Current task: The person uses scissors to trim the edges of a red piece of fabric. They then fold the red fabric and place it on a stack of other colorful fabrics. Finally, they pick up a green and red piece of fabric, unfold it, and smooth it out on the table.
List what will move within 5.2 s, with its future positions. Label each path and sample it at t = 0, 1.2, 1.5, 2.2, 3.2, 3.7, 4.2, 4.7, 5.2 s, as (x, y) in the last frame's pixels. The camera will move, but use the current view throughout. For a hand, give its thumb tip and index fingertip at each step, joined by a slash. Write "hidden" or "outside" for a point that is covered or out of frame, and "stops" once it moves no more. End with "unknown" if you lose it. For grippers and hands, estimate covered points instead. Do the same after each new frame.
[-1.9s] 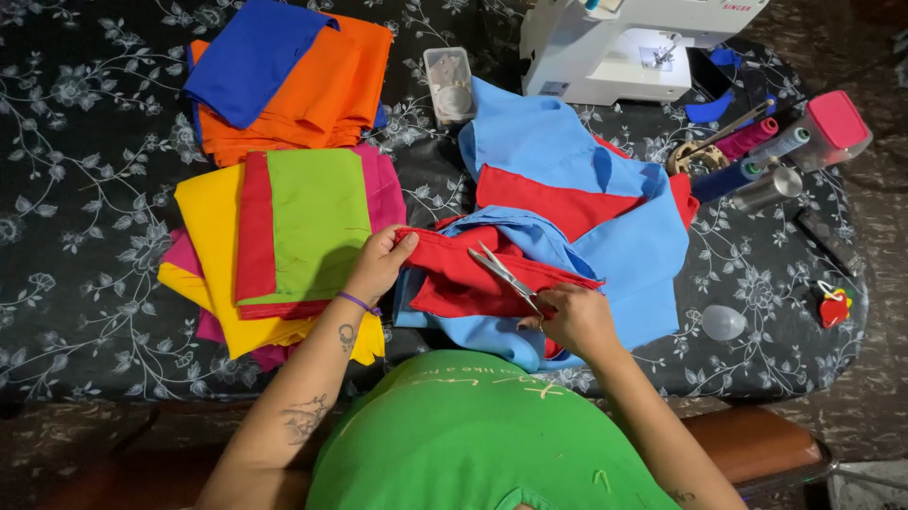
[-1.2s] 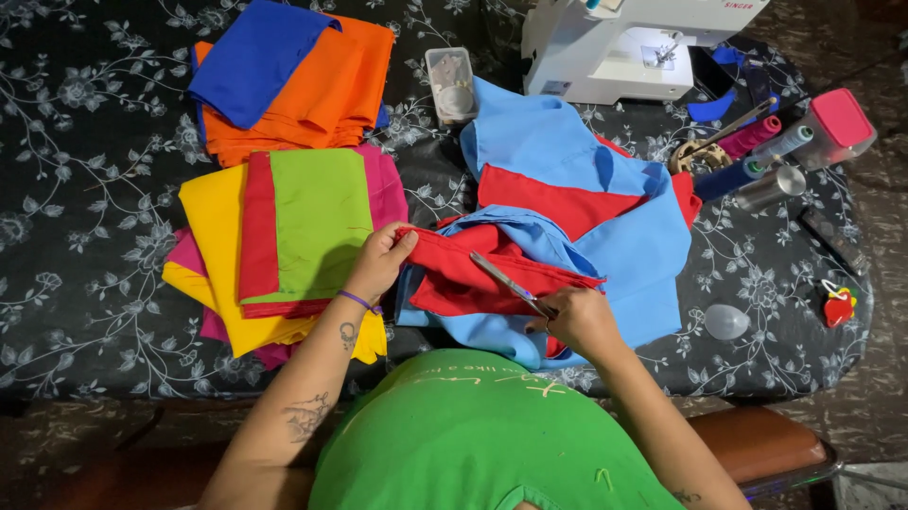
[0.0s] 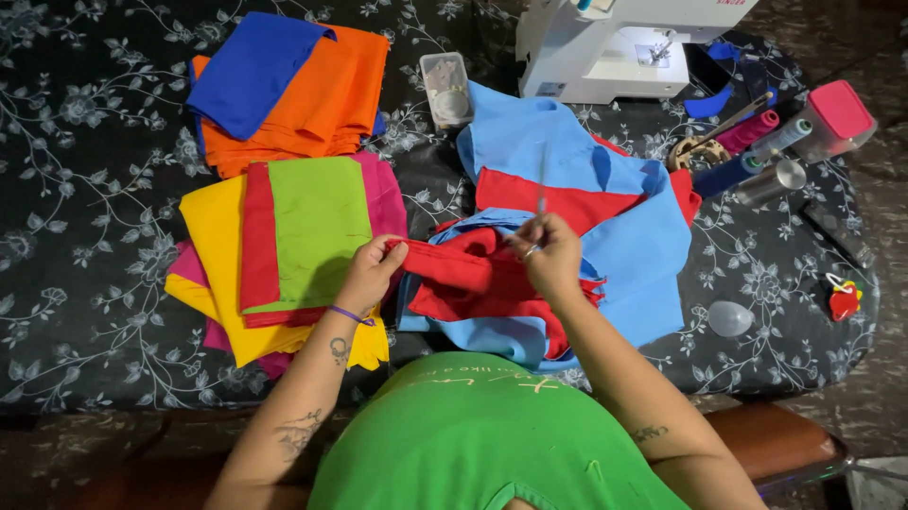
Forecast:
metal scissors: (539, 221) (583, 207) (602, 208) (496, 225) (504, 224) (519, 250) (539, 232) (686, 240) (574, 292)
red and light blue sewn fabric: (514, 266) (522, 264) (523, 264) (492, 256) (492, 259) (507, 263) (518, 267) (539, 275) (546, 272)
left hand: (405, 244)/(411, 243) (405, 242)/(411, 241) (406, 241)/(412, 240) (409, 240)/(415, 246) (415, 239)/(421, 244) (404, 235)/(410, 244) (491, 280)/(491, 234) (498, 267)/(499, 261) (529, 311)/(528, 297)
right hand: (510, 239)/(534, 240) (537, 230)/(564, 229) (563, 230)/(585, 228) (492, 258)/(501, 240) (498, 254)/(508, 249) (513, 282)/(535, 261) (526, 276)/(533, 257) (639, 242)/(661, 258) (560, 315)/(575, 293)

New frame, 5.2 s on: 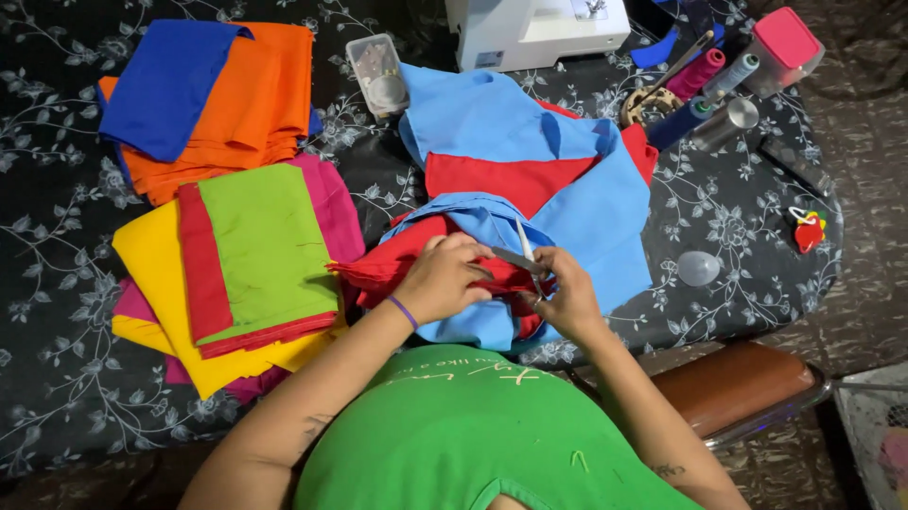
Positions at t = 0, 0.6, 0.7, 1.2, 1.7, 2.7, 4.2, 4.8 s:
metal scissors: (533, 268) (552, 265) (551, 265) (557, 264) (559, 290) (539, 278) (433, 264) (369, 271)
red and light blue sewn fabric: (502, 252) (510, 257) (510, 257) (509, 260) (516, 256) (515, 244) (450, 230) (424, 223)
left hand: (490, 295)/(488, 281) (506, 281)/(508, 279) (505, 274)/(505, 272) (491, 257)/(488, 256) (513, 254)/(505, 257) (513, 264)/(501, 267) (321, 280)/(322, 286) (316, 273)/(310, 288)
right hand: (523, 294)/(535, 270) (534, 275)/(541, 276) (536, 276)/(543, 277) (530, 281)/(553, 278) (564, 326)/(581, 291) (548, 314)/(564, 284) (458, 300)/(451, 259) (409, 303)/(397, 267)

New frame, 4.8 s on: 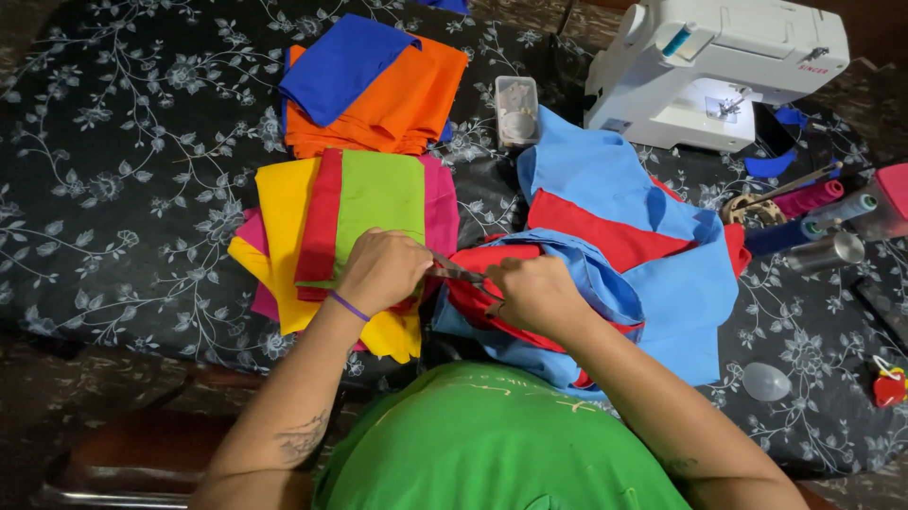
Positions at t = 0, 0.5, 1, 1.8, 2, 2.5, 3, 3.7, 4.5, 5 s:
metal scissors: (470, 276) (511, 279) (575, 288) (633, 269) (611, 277) (489, 322) (483, 314) (599, 282) (556, 318) (571, 311)
red and light blue sewn fabric: (531, 251) (534, 259) (542, 273) (566, 282) (561, 282) (564, 283) (563, 283) (563, 279) (572, 285) (576, 284)
left hand: (431, 261)/(418, 273) (375, 244)/(386, 234) (449, 287)/(452, 278) (468, 291)/(450, 273) (444, 315)/(437, 310) (433, 315)/(432, 317) (434, 308)/(438, 309) (467, 261)/(456, 263) (468, 266)/(466, 261) (464, 260)/(460, 250)
right hand: (495, 316)/(495, 280) (520, 326)/(530, 285) (570, 328)/(582, 312) (621, 303)/(639, 289) (604, 303)/(616, 286) (521, 337)/(509, 318) (516, 327)/(505, 311) (604, 326)/(618, 299) (549, 352)/(567, 321) (562, 354)/(574, 335)

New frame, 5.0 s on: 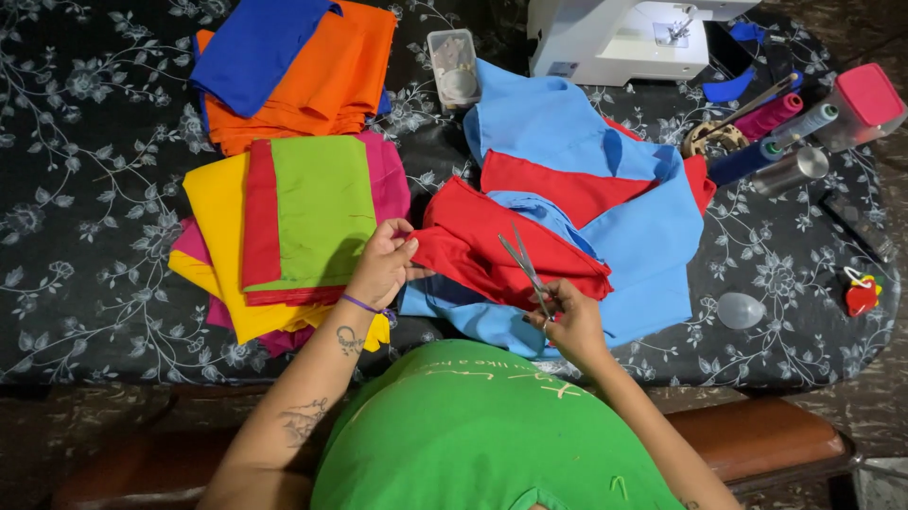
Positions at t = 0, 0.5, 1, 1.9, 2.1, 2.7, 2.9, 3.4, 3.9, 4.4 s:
metal scissors: (532, 275) (485, 250) (484, 242) (493, 244) (519, 227) (519, 231) (521, 282) (520, 283) (524, 280) (483, 269)
red and light blue sewn fabric: (533, 246) (531, 238) (529, 232) (529, 232) (508, 231) (536, 233) stops
left hand: (415, 240)/(410, 230) (432, 242)/(424, 231) (437, 241)/(425, 227) (469, 267)/(464, 256) (471, 271)/(469, 253) (461, 259)/(459, 261) (448, 248)/(443, 246) (477, 257)/(467, 261) (461, 250)/(454, 251) (456, 245)/(448, 244)
right hand: (529, 319)/(538, 299) (480, 282)/(493, 261) (478, 276)/(490, 254) (474, 277)/(491, 259) (490, 264)/(512, 249) (499, 282)/(519, 260) (522, 328)/(542, 296) (537, 317)/(548, 292) (546, 317)/(555, 291) (500, 311)/(507, 275)

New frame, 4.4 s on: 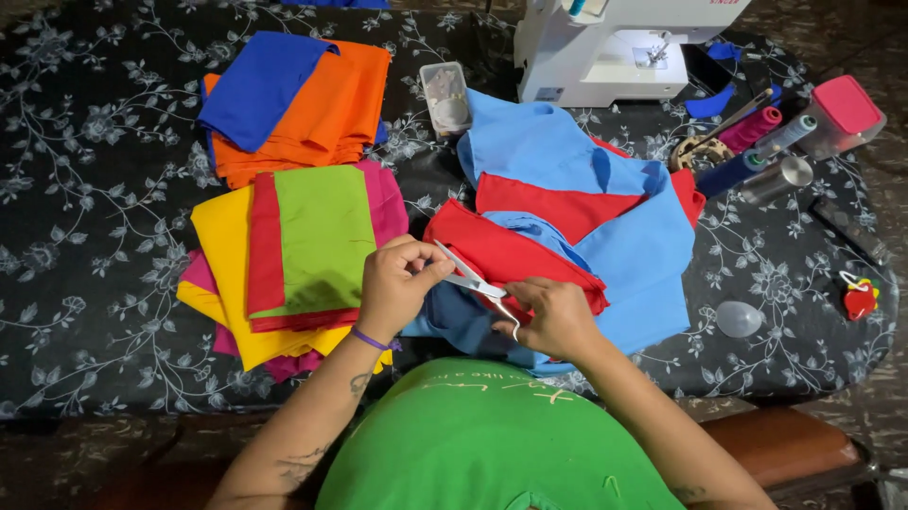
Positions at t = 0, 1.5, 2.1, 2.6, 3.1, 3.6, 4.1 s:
metal scissors: (481, 286) (513, 267) (484, 231) (457, 221) (454, 222) (489, 211) (515, 217)
red and light blue sewn fabric: (528, 252) (526, 244) (495, 214) (461, 223) (458, 224) (487, 223) (487, 223)
left hand: (453, 264)/(445, 263) (449, 214)/(448, 209) (427, 201)/(430, 205) (433, 205)/(429, 215) (430, 203)/(429, 213) (371, 160)/(370, 166) (379, 202)/(363, 182)
right hand: (499, 327)/(504, 292) (522, 308)/(533, 278) (499, 264)/(502, 231) (478, 247)/(474, 214) (476, 250)/(473, 217) (500, 243)/(507, 213) (528, 257)/(536, 232)

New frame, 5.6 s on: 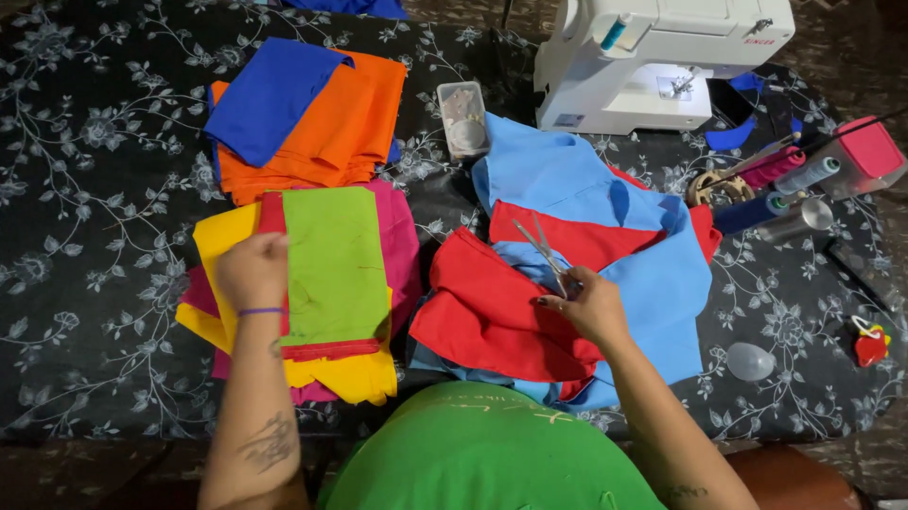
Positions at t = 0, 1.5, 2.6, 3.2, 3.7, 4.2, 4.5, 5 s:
metal scissors: (549, 256) (485, 283) (476, 255) (464, 249) (496, 248) (463, 265) (460, 263) (610, 279)
red and light blue sewn fabric: (522, 285) (522, 285) (482, 289) (477, 289) (500, 283) (483, 287) (479, 286) (530, 289)
left hand: (285, 238)/(280, 237) (430, 251)/(429, 251) (437, 250)/(434, 251) (450, 259)/(445, 260) (423, 241)/(420, 243) (433, 245)/(430, 245) (426, 244)/(424, 245) (301, 302)/(297, 290)
right hand: (545, 302)/(562, 282) (509, 318)/(510, 285) (504, 266)/(499, 254) (498, 263)/(487, 245) (516, 281)/(519, 248) (494, 292)/(488, 264) (495, 292)/(486, 265) (609, 328)/(621, 307)

